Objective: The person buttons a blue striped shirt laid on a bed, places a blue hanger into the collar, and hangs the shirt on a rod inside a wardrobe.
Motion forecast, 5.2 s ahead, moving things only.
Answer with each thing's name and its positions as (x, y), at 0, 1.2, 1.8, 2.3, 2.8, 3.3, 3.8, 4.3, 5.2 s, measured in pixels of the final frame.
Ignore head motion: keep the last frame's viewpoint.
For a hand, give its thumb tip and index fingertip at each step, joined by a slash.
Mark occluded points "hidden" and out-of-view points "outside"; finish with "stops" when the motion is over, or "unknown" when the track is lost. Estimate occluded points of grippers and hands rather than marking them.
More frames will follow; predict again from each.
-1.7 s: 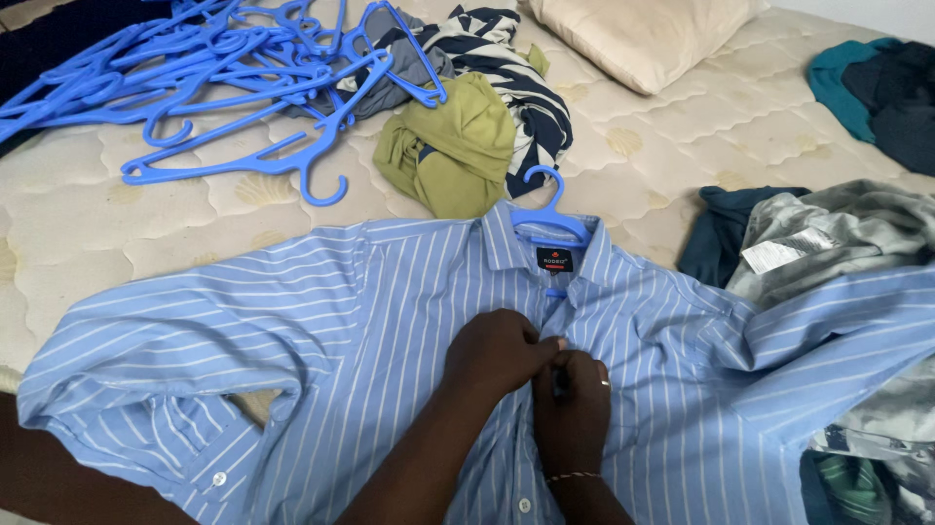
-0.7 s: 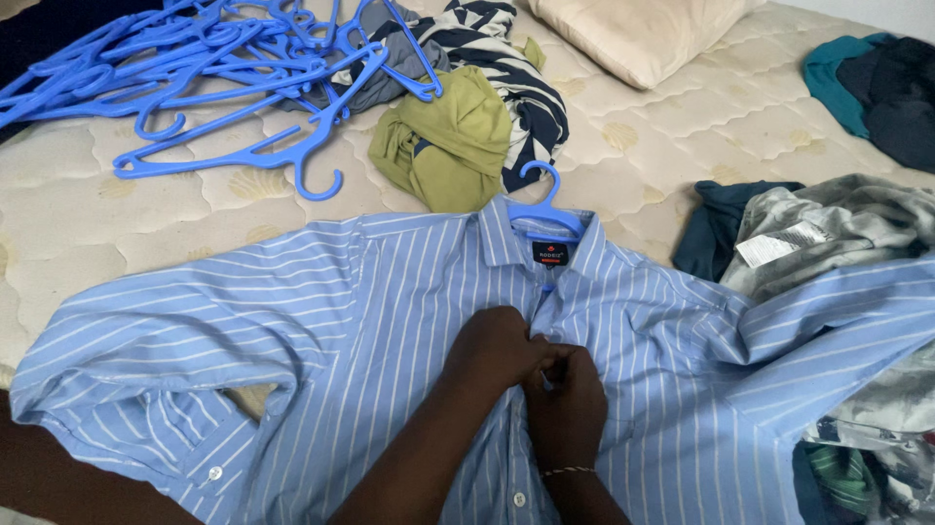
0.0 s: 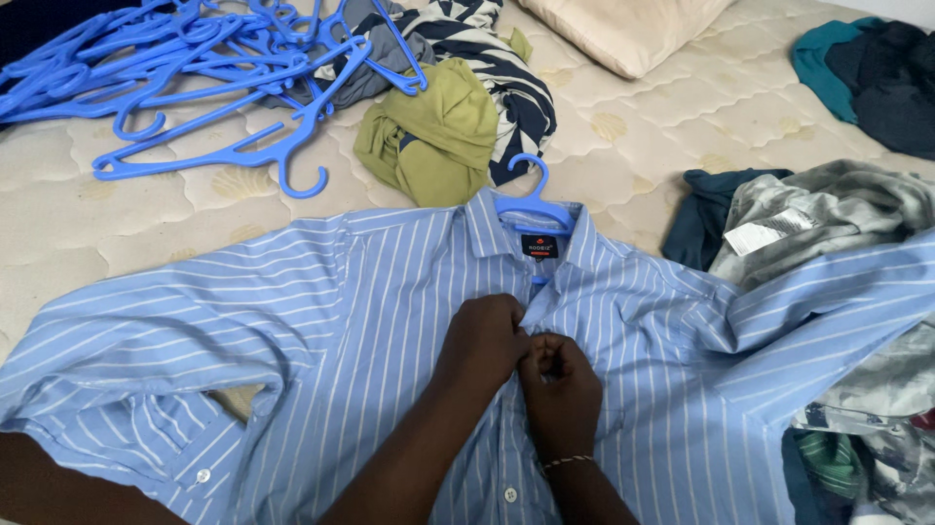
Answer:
blue striped shirt: (475, 382) (476, 387) (472, 383) (468, 382) (480, 363) (479, 360) (480, 349) (489, 352) (490, 347)
left hand: (523, 337)/(515, 328) (523, 319)/(512, 307) (520, 329)/(504, 310) (516, 321)/(512, 303) (521, 379)/(516, 371) (519, 306)/(500, 317) (524, 306)/(524, 276) (474, 280)/(473, 261) (465, 291)/(465, 269)
right hand: (524, 353)/(531, 345) (524, 346)/(540, 339) (530, 353)/(538, 352) (541, 337)/(530, 342) (529, 315)/(554, 315) (558, 312)/(553, 317) (558, 310)/(551, 315) (547, 331)/(541, 332) (534, 264)/(558, 223)

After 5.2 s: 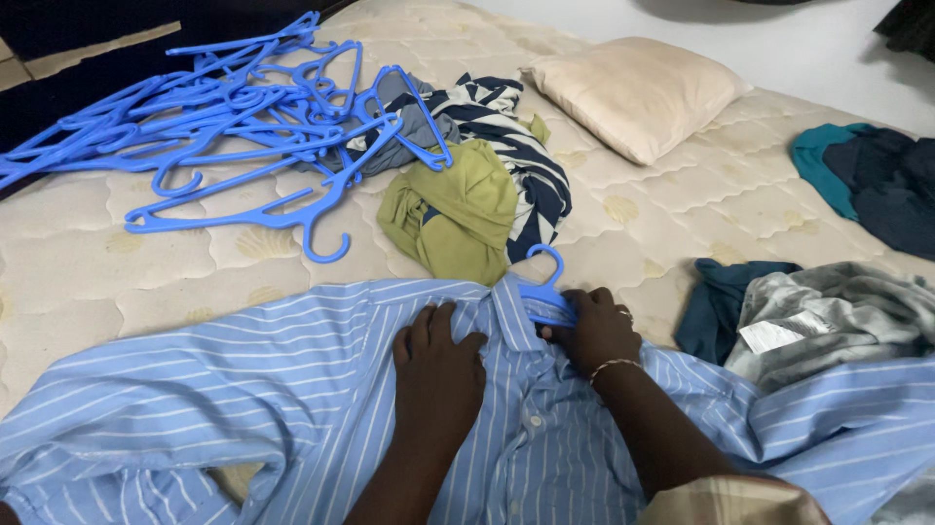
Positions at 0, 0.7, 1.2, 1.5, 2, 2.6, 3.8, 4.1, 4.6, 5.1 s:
blue striped shirt: (497, 420) (489, 421) (495, 451) (504, 516) outside hidden hidden hidden hidden hidden
blue plastic hanger: (545, 293) (539, 299) (551, 344) (561, 409) outside hidden hidden hidden hidden hidden
left hand: (477, 362)/(478, 339) (470, 364)/(468, 339) (467, 389)/(462, 346) (473, 470)/(462, 396) outside unknown
right hand: (543, 335)/(568, 296) (538, 340)/(570, 305) (541, 386)/(574, 346) (548, 448)/(582, 400) outside unknown

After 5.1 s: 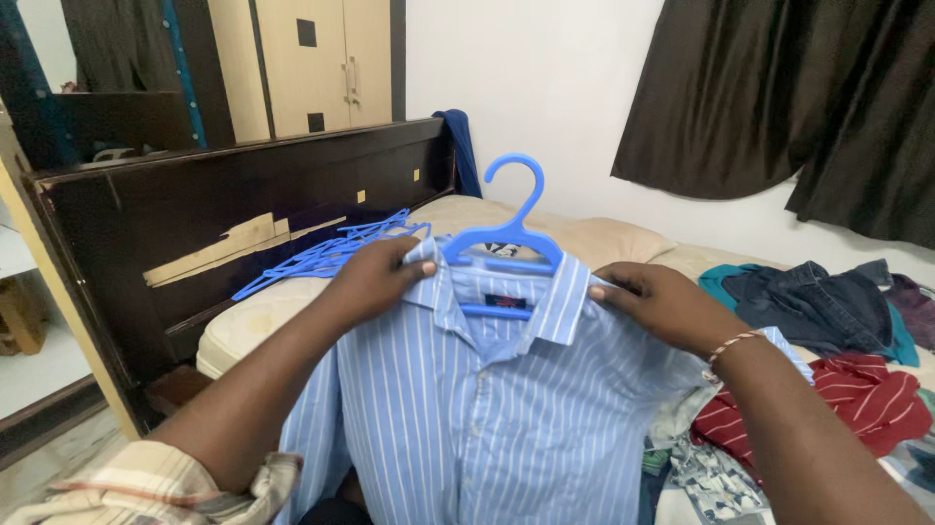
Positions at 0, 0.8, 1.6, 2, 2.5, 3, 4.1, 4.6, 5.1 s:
blue striped shirt: (489, 401) (480, 338) (484, 360) (500, 364) (487, 362) (509, 322) (510, 267) (472, 277) (489, 273)
blue plastic hanger: (510, 233) (404, 93) (514, 152) (528, 169) (532, 151) (602, 98) (603, 11) (490, 27) (470, 14)
left hand: (434, 268)/(427, 262) (322, 151)/(330, 141) (425, 192)/(420, 174) (400, 219)/(388, 213) (396, 192)/(377, 195) (452, 146)/(438, 154) (405, 82)/(417, 76) (327, 98)/(341, 97) (310, 92)/(316, 91)
right hand: (589, 293)/(592, 292) (706, 351)/(668, 357) (606, 236)/(616, 241) (619, 241)/(636, 249) (620, 225)/(647, 239) (639, 174)/(666, 205) (637, 169)/(699, 99) (667, 286)/(670, 284) (761, 204)/(768, 203)

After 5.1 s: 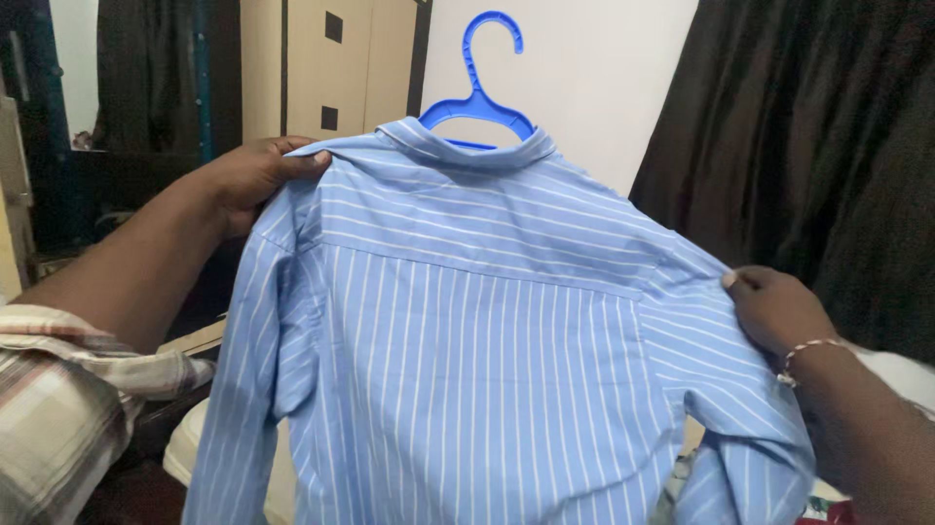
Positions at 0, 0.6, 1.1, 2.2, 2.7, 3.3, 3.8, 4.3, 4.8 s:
blue striped shirt: (482, 335) (454, 350) (480, 368) (426, 357) (377, 308) (239, 314) (56, 329) outside outside
blue plastic hanger: (478, 106) (516, 148) (518, 181) (486, 127) (446, 76) (324, 83) (23, 5) outside outside
left hand: (329, 159)/(331, 158) (362, 176)/(364, 171) (382, 199)/(389, 184) (533, 188)/(485, 209) (419, 110)/(421, 136) (204, 92)/(211, 86) outside outside outside
right hand: (727, 282)/(733, 282) (579, 244)/(591, 251) (585, 250)/(604, 262) (500, 207)/(475, 211) (386, 114)/(382, 133) (299, 120)/(285, 124) (230, 168)/(236, 144) (111, 197)/(121, 213) outside

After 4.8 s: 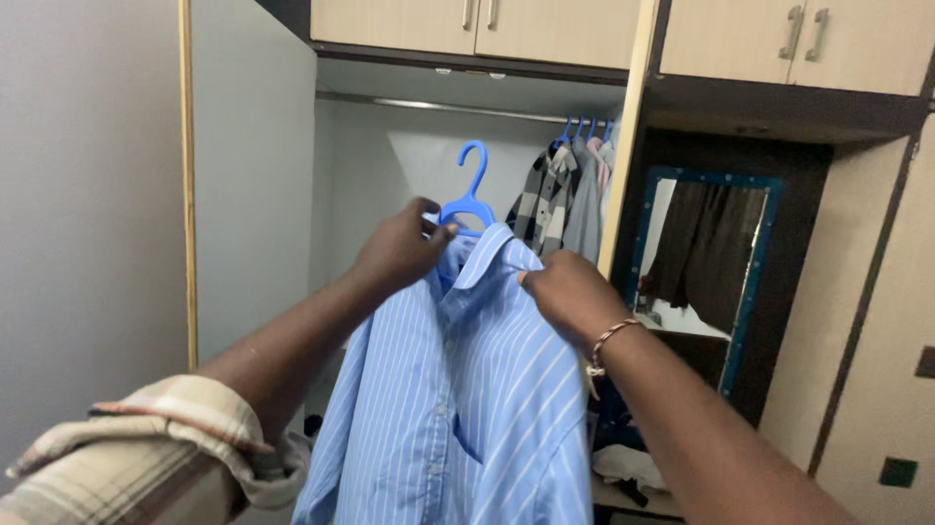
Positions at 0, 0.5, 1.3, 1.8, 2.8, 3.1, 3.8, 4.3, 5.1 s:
blue striped shirt: (453, 394) (425, 351) (405, 331) (406, 325) (398, 300) (404, 285) (439, 284) (437, 276) (443, 267)
blue plastic hanger: (467, 204) (446, 182) (425, 175) (433, 165) (435, 151) (435, 145) (473, 143) (452, 147) (451, 155)
left hand: (450, 232)/(431, 217) (481, 228)/(462, 228) (447, 224)/(425, 198) (455, 222)/(435, 190) (461, 195)/(443, 172) (461, 192)/(445, 167) (493, 182)/(491, 163) (470, 165)/(466, 172) (481, 182)/(472, 150)
right hand: (519, 276)/(536, 290) (469, 262)/(476, 261) (432, 259)/(443, 257) (432, 258)/(449, 254) (436, 231)/(464, 180) (436, 223)/(455, 176) (464, 208)/(483, 168) (450, 178)/(471, 157) (460, 197)/(474, 186)

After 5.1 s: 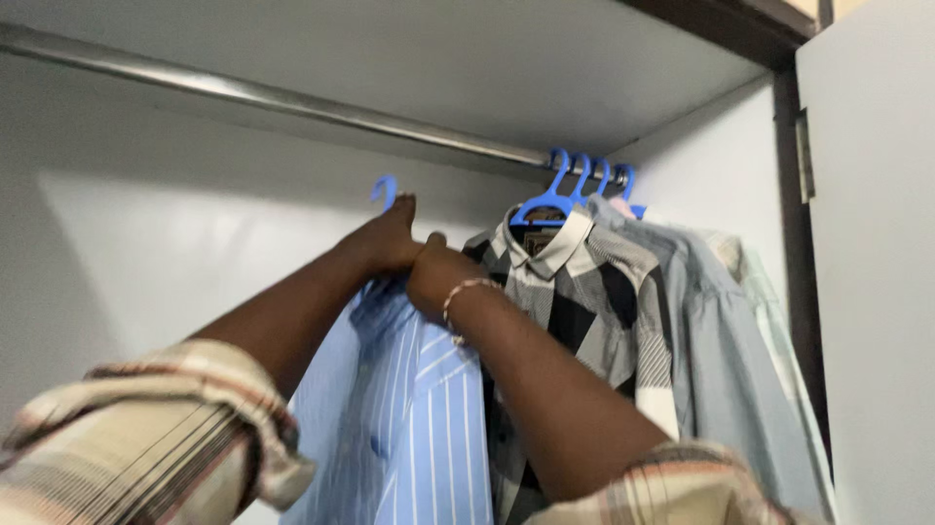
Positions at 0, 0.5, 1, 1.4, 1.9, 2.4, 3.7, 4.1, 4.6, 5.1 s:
blue striped shirt: (397, 408) (378, 339) (348, 325) (379, 330) (432, 339) (441, 346) (438, 341) (425, 345) (424, 348) (440, 355)
blue plastic hanger: (387, 198) (412, 154) (370, 176) (395, 179) (442, 184) (448, 186) (449, 186) (442, 184) (459, 164) (480, 183)
left hand: (445, 243)/(409, 192) (353, 171)/(345, 136) (339, 202)/(322, 131) (337, 200)/(327, 127) (331, 191)/(321, 123) (331, 190)/(320, 119) (319, 194)/(304, 122) (318, 193)/(305, 122) (337, 217)/(327, 174) (420, 266)/(414, 231)
right hand: (427, 271)/(441, 250) (448, 243)/(447, 193) (386, 222)/(388, 213) (404, 231)/(407, 231) (456, 227)/(459, 226) (469, 229)/(473, 217) (479, 236)/(474, 207) (451, 240)/(460, 219) (430, 219)/(438, 197) (409, 206)/(412, 188)

